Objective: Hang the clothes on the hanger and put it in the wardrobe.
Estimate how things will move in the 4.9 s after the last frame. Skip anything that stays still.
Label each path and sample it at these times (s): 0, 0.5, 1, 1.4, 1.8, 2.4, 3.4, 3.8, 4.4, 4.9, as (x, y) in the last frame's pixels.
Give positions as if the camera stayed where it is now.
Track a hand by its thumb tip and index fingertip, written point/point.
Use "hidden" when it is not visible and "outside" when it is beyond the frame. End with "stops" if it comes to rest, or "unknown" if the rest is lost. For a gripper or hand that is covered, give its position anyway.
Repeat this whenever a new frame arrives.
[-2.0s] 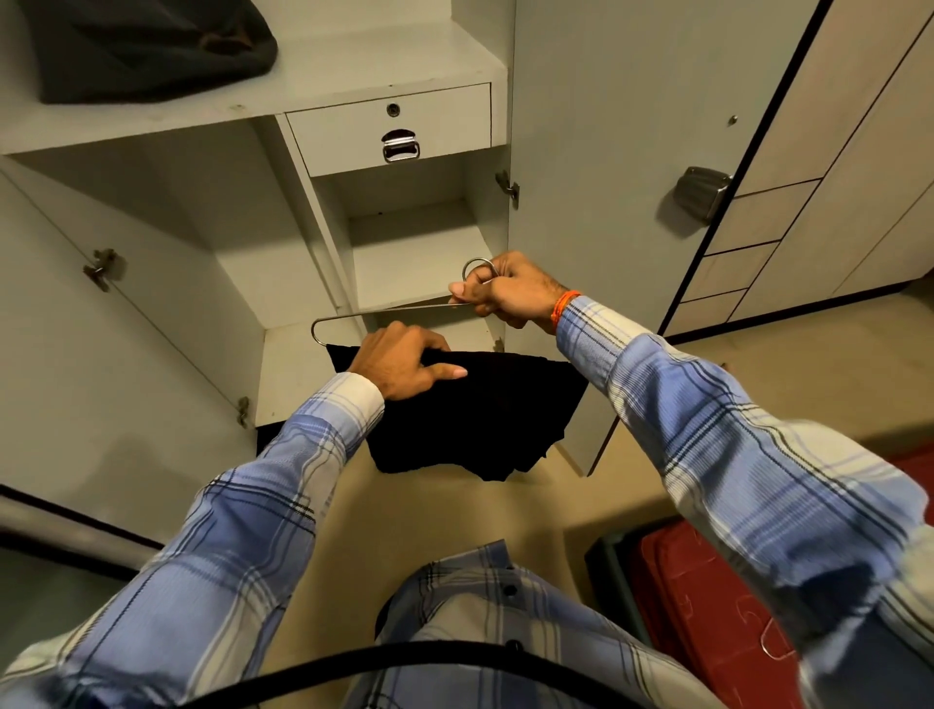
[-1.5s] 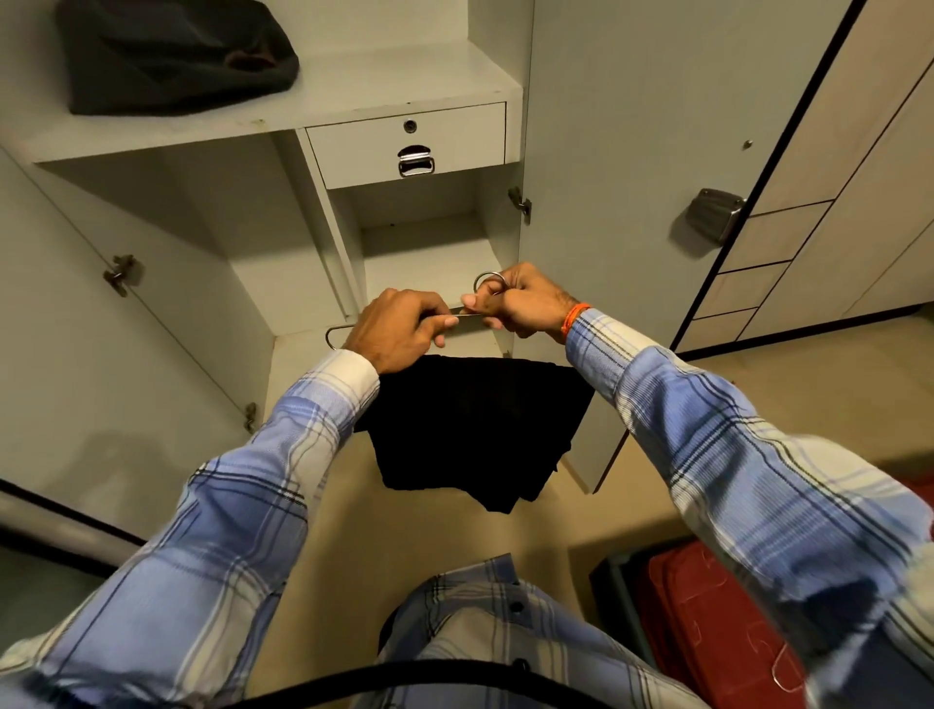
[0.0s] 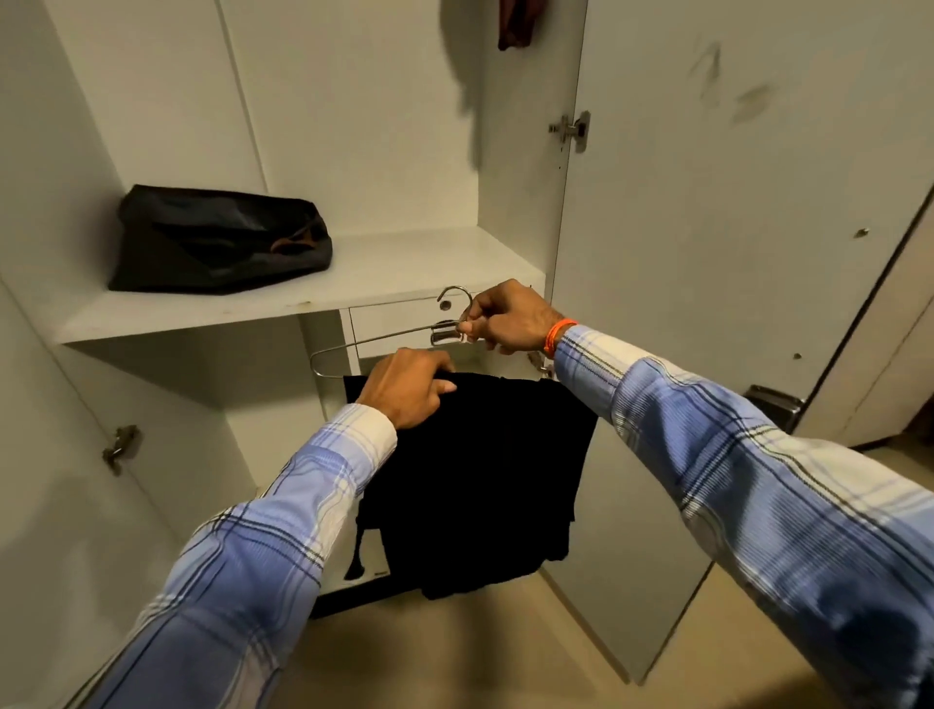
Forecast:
black garment: (474, 479) (463, 290) (439, 160) (444, 74) (465, 17) outside outside outside outside outside
metal wire hanger: (452, 330) (444, 131) (418, 5) outside outside outside outside outside outside outside
left hand: (451, 383)/(452, 374) (435, 185)/(436, 183) (414, 58)/(417, 56) outside outside outside outside outside outside outside
right hand: (461, 325)/(463, 331) (445, 128)/(451, 135) (429, 2)/(431, 4) outside outside outside outside outside outside outside

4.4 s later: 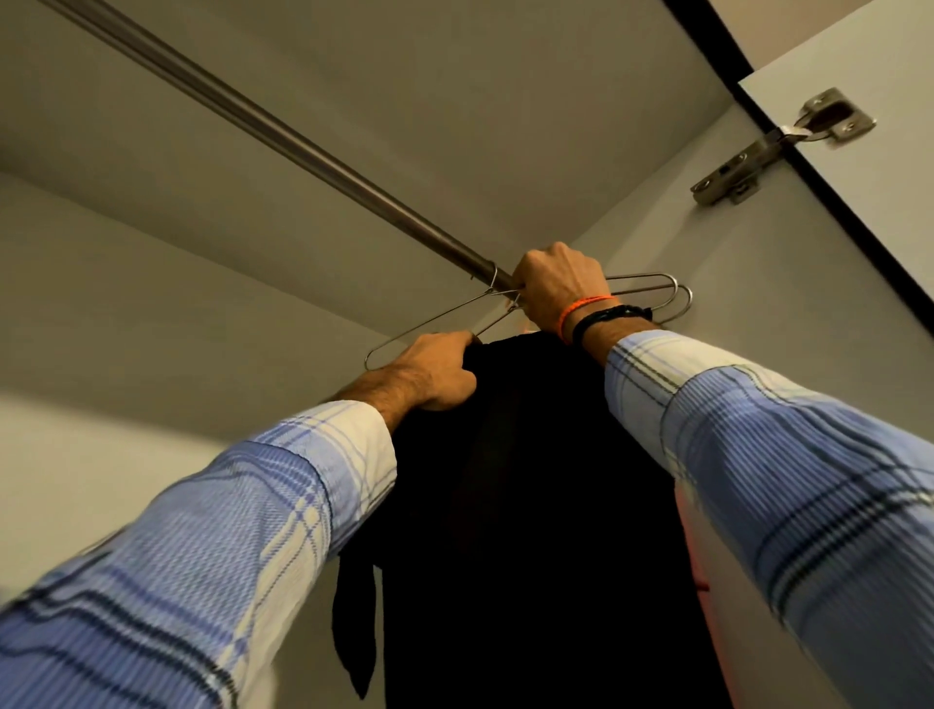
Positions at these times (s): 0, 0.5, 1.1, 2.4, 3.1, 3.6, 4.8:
black garment: (525, 519) (500, 518) (501, 650) hidden hidden hidden hidden
metal wire hanger: (493, 294) (495, 289) (462, 270) hidden hidden hidden hidden
left hand: (473, 373)/(476, 347) (467, 366)/(471, 332) (471, 466)/(439, 372) unknown
right hand: (524, 280)/(524, 276) (516, 294)/(519, 281) (492, 417)/(527, 365) unknown

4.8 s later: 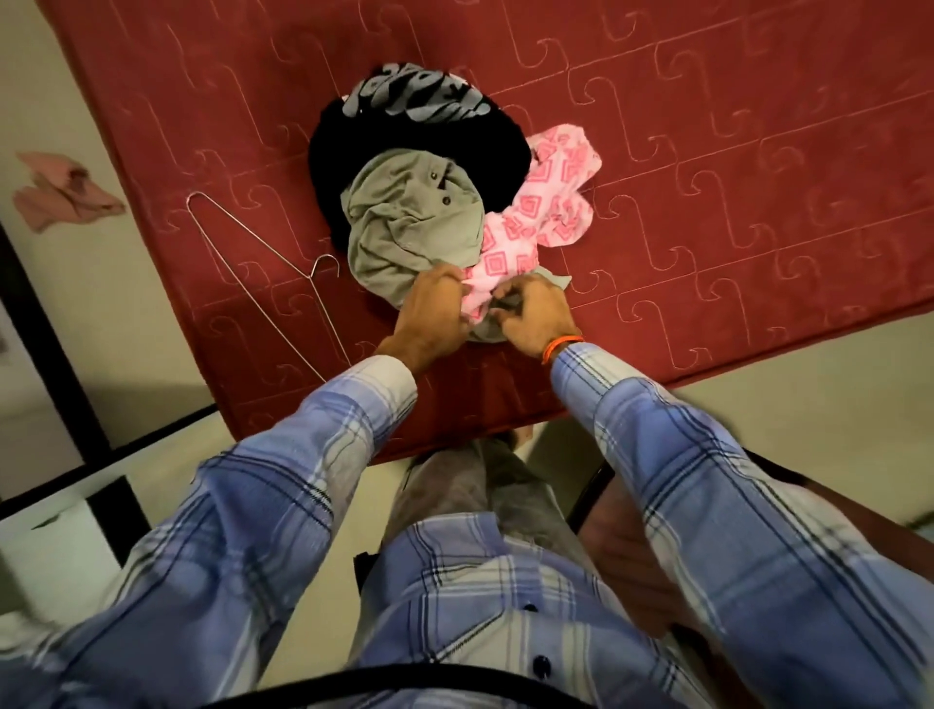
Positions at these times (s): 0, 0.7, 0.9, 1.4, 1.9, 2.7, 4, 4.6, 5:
pink patterned pants: (525, 227) (486, 351) (423, 448) (211, 679) outside outside outside outside outside
left hand: (464, 315)/(462, 294) (513, 418)/(489, 401) (445, 520)/(368, 492) outside outside outside outside outside outside
right hand: (494, 314)/(493, 302) (502, 379)/(504, 352) (432, 464)/(434, 439) outside outside outside outside outside outside

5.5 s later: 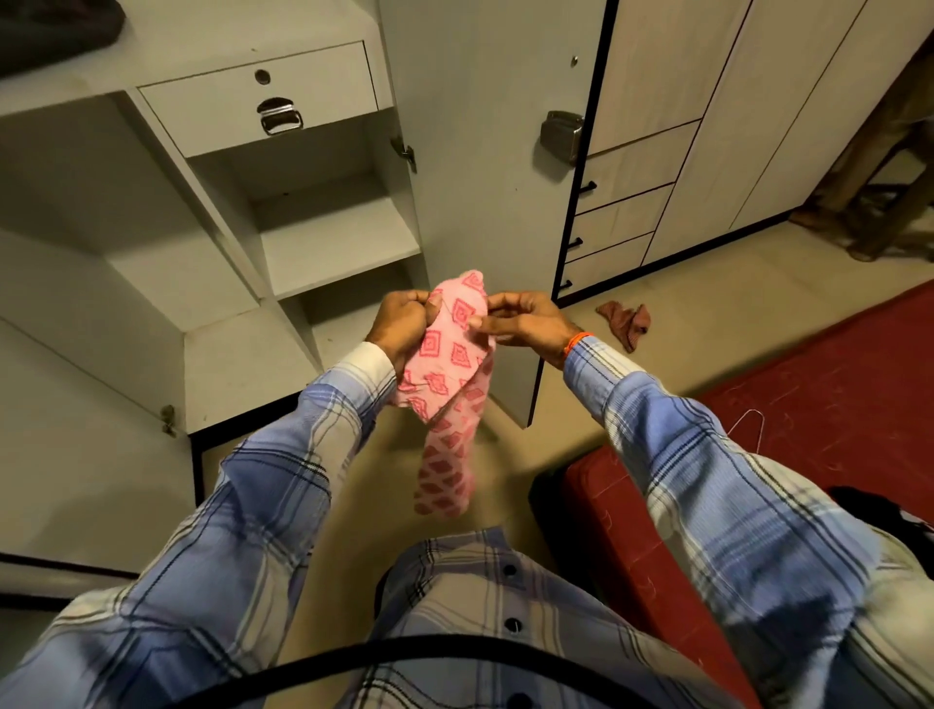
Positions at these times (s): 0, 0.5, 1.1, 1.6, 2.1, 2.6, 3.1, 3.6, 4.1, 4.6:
pink patterned pants: (450, 380) (444, 384) (465, 376) (452, 399) (424, 404) (450, 367) (444, 359) (442, 362) (441, 382) (464, 369)
left hand: (438, 299)/(447, 307) (452, 312)/(443, 309) (461, 334)/(454, 321) (463, 319)/(444, 322) (404, 341)/(394, 327) (373, 314)/(358, 304) (359, 289)/(362, 293) (356, 298)/(364, 298) (417, 291)/(416, 291) (474, 331)/(478, 285)
right hand: (470, 327)/(475, 316) (468, 303)/(474, 314) (464, 284)/(464, 308) (462, 340)/(457, 322) (495, 324)/(487, 316) (517, 297)/(527, 292) (525, 288)/(521, 287) (524, 284)/(518, 282) (471, 284)/(494, 308) (457, 301)/(449, 288)

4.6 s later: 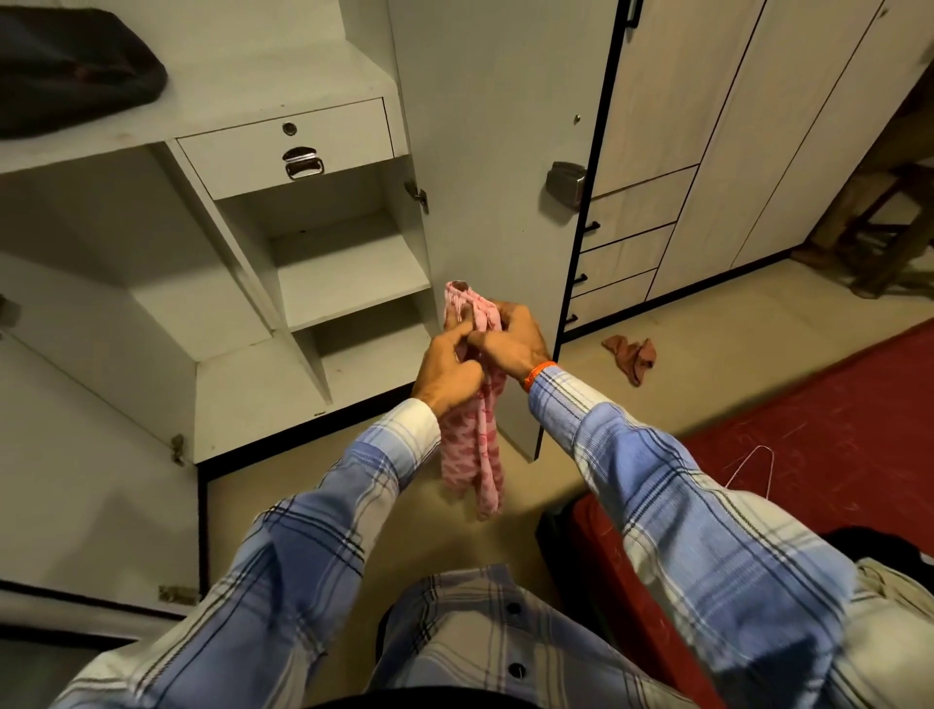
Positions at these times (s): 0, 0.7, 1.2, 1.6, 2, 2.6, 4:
pink patterned pants: (474, 402) (459, 391) (454, 401) (447, 409) (445, 411) (447, 392) (473, 422)
left hand: (484, 365)/(488, 322) (433, 312)/(423, 304) (432, 332)/(419, 310) (416, 342)/(401, 327) (415, 347)/(404, 333) (408, 311)/(423, 321) (481, 374)/(473, 375)
right hand: (468, 337)/(461, 325) (511, 325)/(497, 309) (489, 329)/(493, 319) (483, 338)/(479, 333) (488, 338)/(487, 332) (495, 295)/(501, 318) (479, 353)/(493, 367)

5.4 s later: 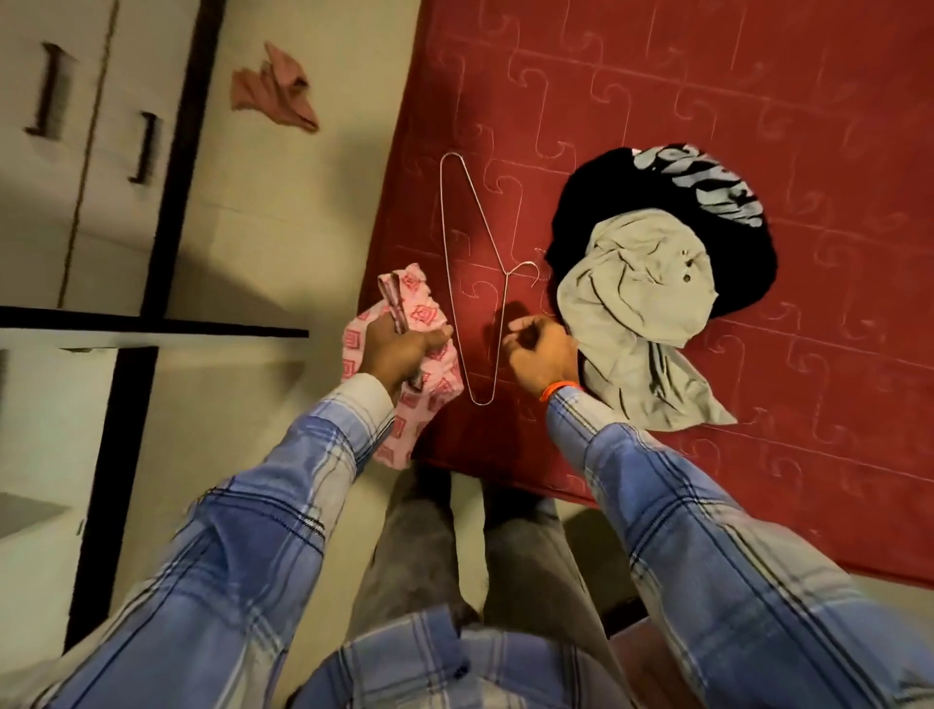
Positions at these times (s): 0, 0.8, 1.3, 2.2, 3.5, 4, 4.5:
pink patterned pants: (407, 365) (414, 349) (414, 356) (217, 544) outside outside outside
metal wire hanger: (482, 278) (486, 285) (490, 296) (276, 459) outside outside hidden
left hand: (454, 333)/(438, 321) (456, 328)/(448, 314) (459, 329)/(447, 319) (210, 529)/(191, 498) outside unknown
right hand: (512, 340)/(509, 332) (499, 304)/(512, 305) (516, 285)/(500, 285) (271, 412)/(260, 432) outside unknown

